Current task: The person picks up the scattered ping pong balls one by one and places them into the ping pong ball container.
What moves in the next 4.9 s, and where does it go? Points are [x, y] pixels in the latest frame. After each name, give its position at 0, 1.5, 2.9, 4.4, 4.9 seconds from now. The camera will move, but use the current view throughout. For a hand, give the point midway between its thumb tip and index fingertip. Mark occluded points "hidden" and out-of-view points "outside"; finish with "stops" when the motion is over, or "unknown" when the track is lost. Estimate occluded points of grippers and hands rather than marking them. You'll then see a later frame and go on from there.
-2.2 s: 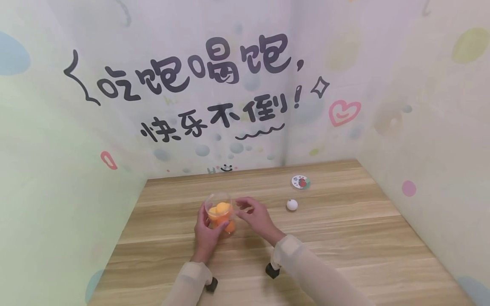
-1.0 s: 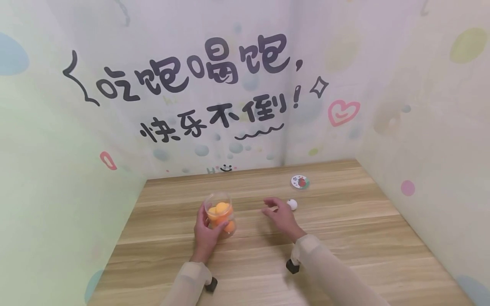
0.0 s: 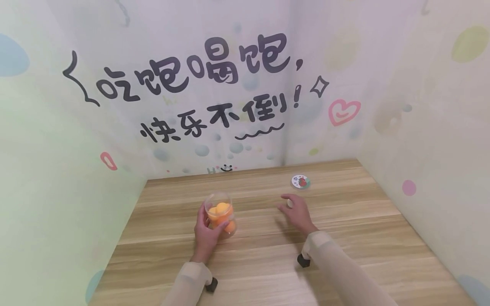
white ping pong ball: [291, 204] [291, 204] [278, 204] [251, 199] [240, 198]
right hand: [279, 201] [287, 204] [275, 203] [247, 198] [237, 197]

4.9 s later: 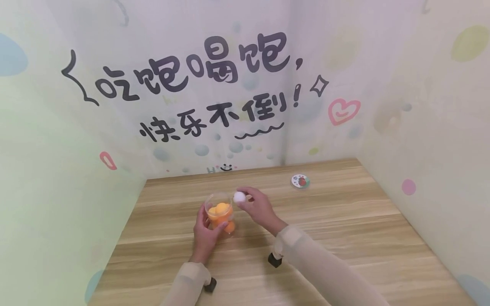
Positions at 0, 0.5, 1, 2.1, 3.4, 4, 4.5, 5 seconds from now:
white ping pong ball: [240, 197] [230, 196] [225, 197] [212, 201] [214, 197] [212, 193] [212, 189] [210, 186]
clear plastic container with orange balls: [220, 215] [220, 216] [220, 216] [220, 216] [221, 213] [220, 209] [218, 206] [217, 202]
left hand: [217, 210] [216, 210] [216, 211] [216, 211] [216, 208] [215, 205] [214, 203] [212, 199]
right hand: [236, 197] [227, 194] [223, 194] [224, 197] [248, 201] [259, 205] [263, 204] [266, 203]

